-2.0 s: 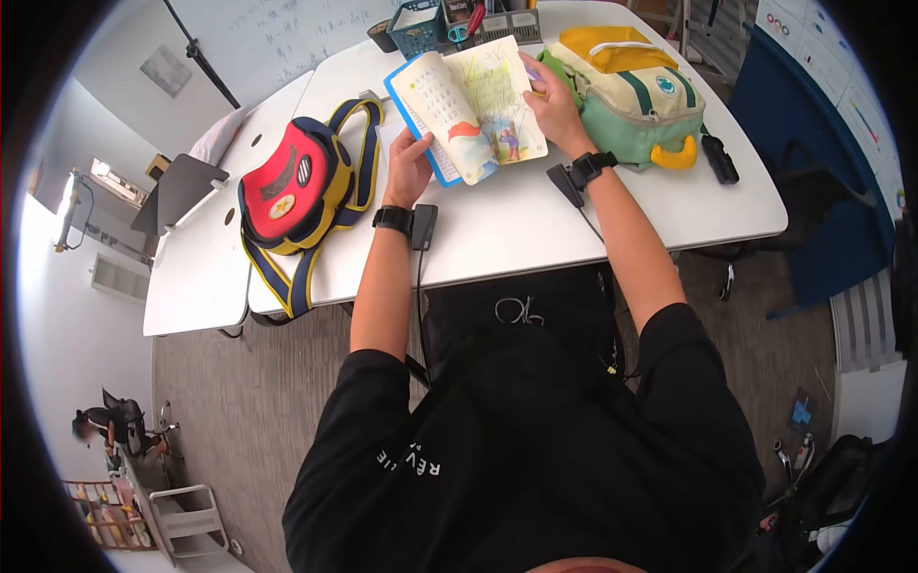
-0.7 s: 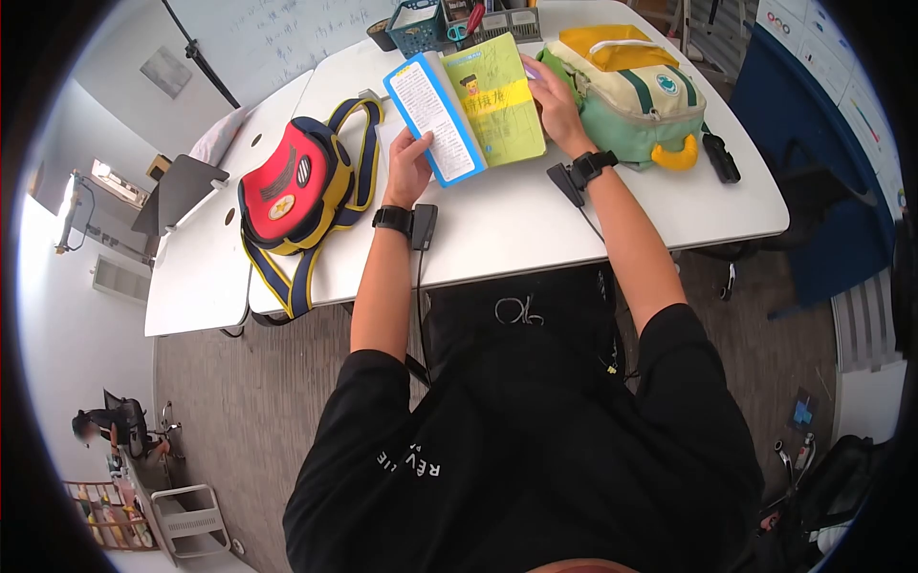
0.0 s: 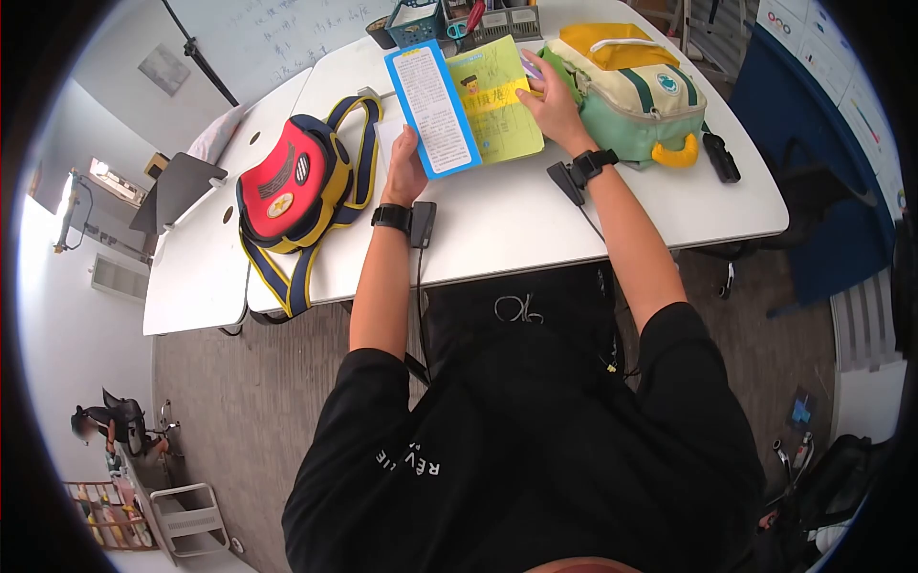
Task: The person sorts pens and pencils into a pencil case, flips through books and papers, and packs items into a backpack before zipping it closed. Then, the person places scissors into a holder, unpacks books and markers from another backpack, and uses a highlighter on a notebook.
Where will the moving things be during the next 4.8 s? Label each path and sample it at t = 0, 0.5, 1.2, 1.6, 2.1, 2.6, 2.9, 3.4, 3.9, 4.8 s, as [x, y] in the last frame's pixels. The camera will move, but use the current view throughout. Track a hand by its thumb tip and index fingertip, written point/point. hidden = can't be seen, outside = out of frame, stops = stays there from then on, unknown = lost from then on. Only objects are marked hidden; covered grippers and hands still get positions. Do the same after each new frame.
blue children's book: [470, 107] [473, 107] [503, 61] [495, 104] [516, 97] stops
clear plastic folder: hidden [399, 118] [416, 147] [422, 145] [420, 137] [362, 121] [383, 86] [447, 86] [473, 83] [437, 112]
stack of white and pink papers: hidden hidden [417, 147] [423, 144] [421, 136] [363, 120] [382, 90] [443, 89] [471, 84] [435, 112]
left hand: [407, 122]/[435, 114] [412, 122]/[444, 114] [376, 142]/[367, 140] [388, 148]/[381, 158] [392, 138]/[395, 140] [360, 142]/[344, 135] [369, 129]/[363, 115] [421, 122]/[393, 103] [460, 108]/[429, 82] [424, 121]/[397, 87]
right hand: [520, 87]/[520, 56] [531, 72]/[506, 91] [536, 42]/[530, 22] [477, 120]/[473, 80] [475, 161]/[450, 126] [467, 160]/[454, 121] [476, 91]/[472, 74] [489, 84]/[485, 57] [488, 91]/[464, 68] [460, 133]/[450, 96]

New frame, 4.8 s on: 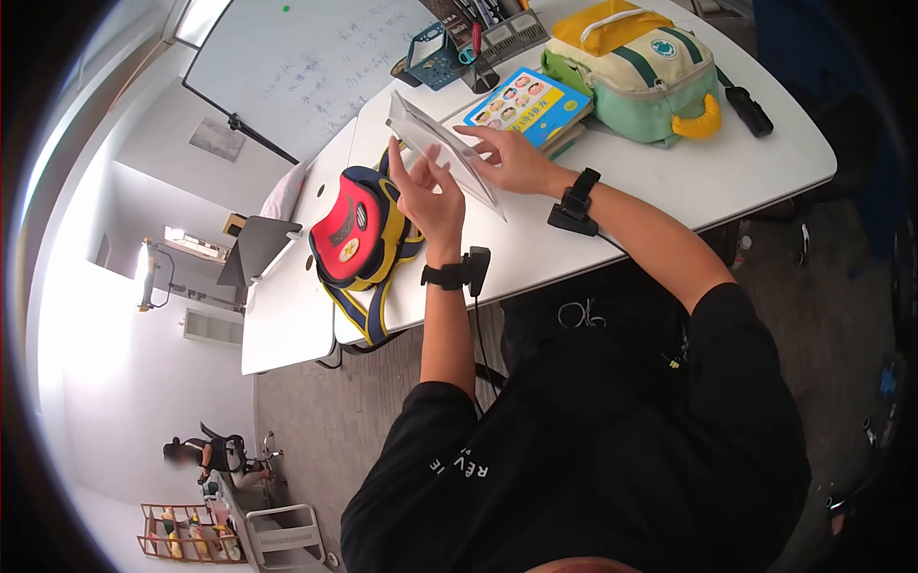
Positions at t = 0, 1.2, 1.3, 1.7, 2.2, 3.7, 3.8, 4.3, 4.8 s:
clear plastic folder: [445, 150] [404, 163] [402, 164] [440, 153] [448, 151] [508, 109] [499, 111] [531, 95] [531, 95]
stack of white and pink papers: [445, 150] [404, 163] [405, 164] [441, 153] [441, 151] [397, 171] [404, 163] [451, 136] [467, 100]
left hand: [435, 161]/[402, 140] [412, 163]/[399, 154] [392, 165]/[388, 158] [408, 167]/[407, 165] [413, 168]/[413, 165] [373, 197]/[376, 190] [378, 189]/[383, 184] [420, 148]/[434, 143] [517, 158]/[479, 123]
right hand: [474, 162]/[456, 130] [479, 158]/[457, 126] [478, 144]/[467, 108] [480, 126]/[470, 115] [488, 112]/[480, 108] [543, 78]/[548, 61] [517, 87]/[519, 66] [486, 116]/[483, 100] [506, 97]/[498, 97]

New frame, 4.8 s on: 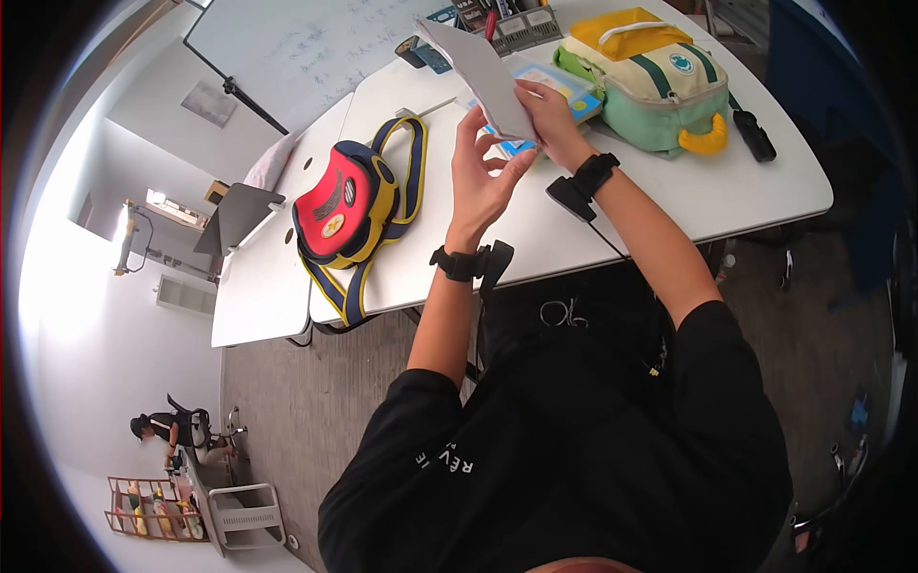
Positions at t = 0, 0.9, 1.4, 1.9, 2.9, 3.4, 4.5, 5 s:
stack of white and pink papers: [480, 83] [491, 87] [492, 88] [465, 122] [494, 80] [495, 124] [495, 135] [497, 132]
left hand: [528, 147]/[492, 107] [508, 138]/[502, 120] [460, 129]/[466, 129] [407, 148]/[406, 138] [391, 157]/[413, 135] [446, 135]/[455, 128] [451, 147]/[457, 143] [442, 147]/[453, 140]
right hand: [518, 87]/[510, 85] [512, 100]/[491, 105] [516, 109]/[501, 98] [526, 107]/[510, 96] [536, 77]/[522, 63] [528, 108]/[517, 94] [531, 98]/[545, 102] [536, 95]/[543, 102]

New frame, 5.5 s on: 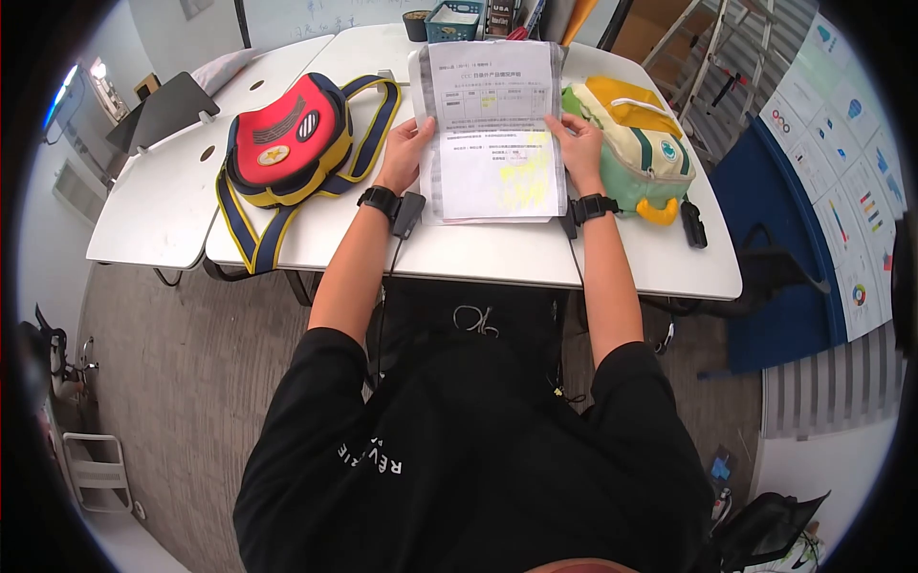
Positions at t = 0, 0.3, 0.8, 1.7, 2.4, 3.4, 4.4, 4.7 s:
stack of white and pink papers: [491, 132] [492, 132] [503, 123] [514, 123] [514, 119] [518, 113] [513, 113] [503, 119]
right hand: [547, 117]/[549, 124] [549, 119]/[552, 124] [572, 113]/[567, 112] [606, 109]/[590, 103] [605, 107]/[589, 101] [599, 108]/[584, 104] [589, 109]/[578, 104] [574, 109]/[568, 108]

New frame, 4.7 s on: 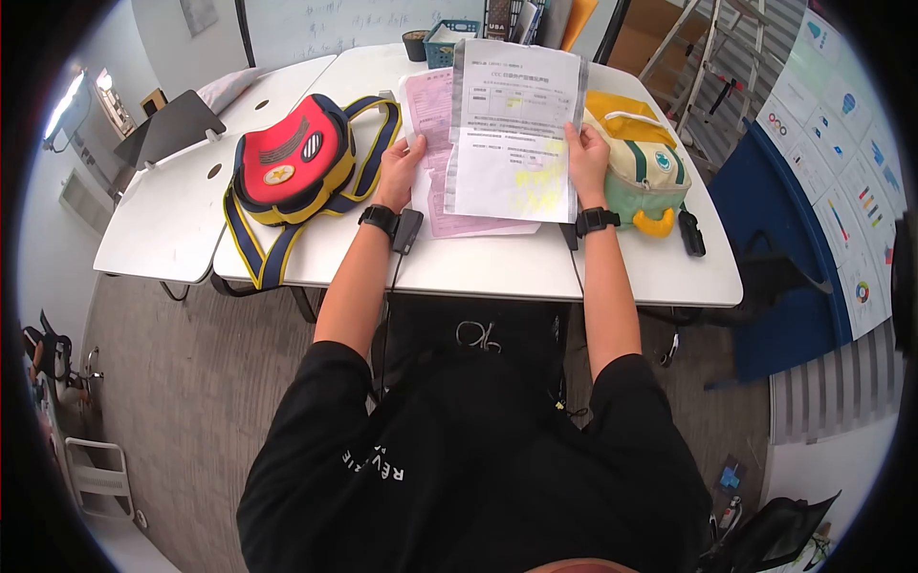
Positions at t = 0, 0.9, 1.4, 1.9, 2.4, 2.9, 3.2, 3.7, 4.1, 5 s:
stack of white and pink papers: [499, 138] [491, 152] [509, 132] [466, 152] [497, 143] [488, 151] [491, 145] [493, 147] [487, 151] [508, 111]
left hand: [423, 138]/[432, 135] [424, 138]/[434, 136] [420, 136]/[430, 137] [414, 135]/[426, 131] [420, 139]/[429, 132] [427, 140]/[432, 138] [419, 135]/[432, 136] [429, 142]/[433, 138] [429, 143]/[429, 138] [389, 133]/[400, 126]
right hand: [568, 125]/[562, 124] [544, 133]/[543, 135] [585, 121]/[581, 116] [623, 133]/[611, 116] [553, 127]/[557, 121] [541, 131]/[538, 125] [542, 132]/[537, 128] [546, 132]/[542, 128] [541, 136]/[535, 133] [616, 122]/[606, 117]

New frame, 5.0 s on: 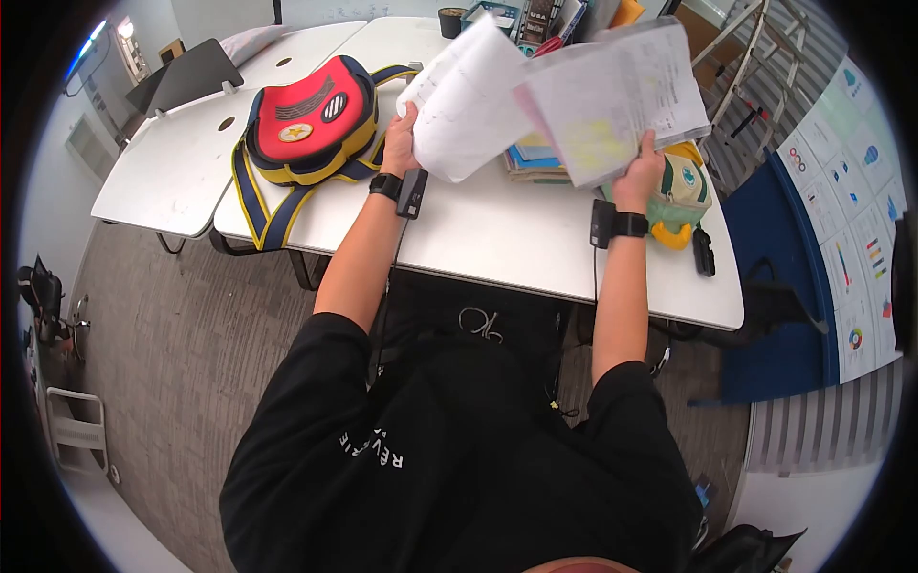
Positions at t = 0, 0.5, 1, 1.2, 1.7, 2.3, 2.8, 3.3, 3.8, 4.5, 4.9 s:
stack of white and pink papers: [545, 100] [529, 126] [510, 144] [507, 141] [517, 132] [477, 103] [507, 141] [506, 132] [535, 134] [519, 146] [517, 147]
left hand: [418, 103]/[430, 99] [418, 104]/[428, 98] [460, 120]/[458, 116] [458, 116]/[458, 113] [445, 110]/[453, 107] [425, 105]/[434, 104] [456, 118]/[464, 117] [454, 116]/[467, 113] [451, 112]/[466, 112] [475, 131]/[483, 121] [461, 127]/[474, 117]
right hand: [652, 130]/[642, 123] [595, 127]/[589, 124] [571, 128]/[562, 128] [562, 134]/[563, 129] [589, 126]/[583, 122] [654, 135]/[639, 124] [673, 144]/[667, 123] [664, 144]/[652, 125] [610, 123]/[601, 118] [569, 128]/[574, 116] [568, 143]/[561, 126]

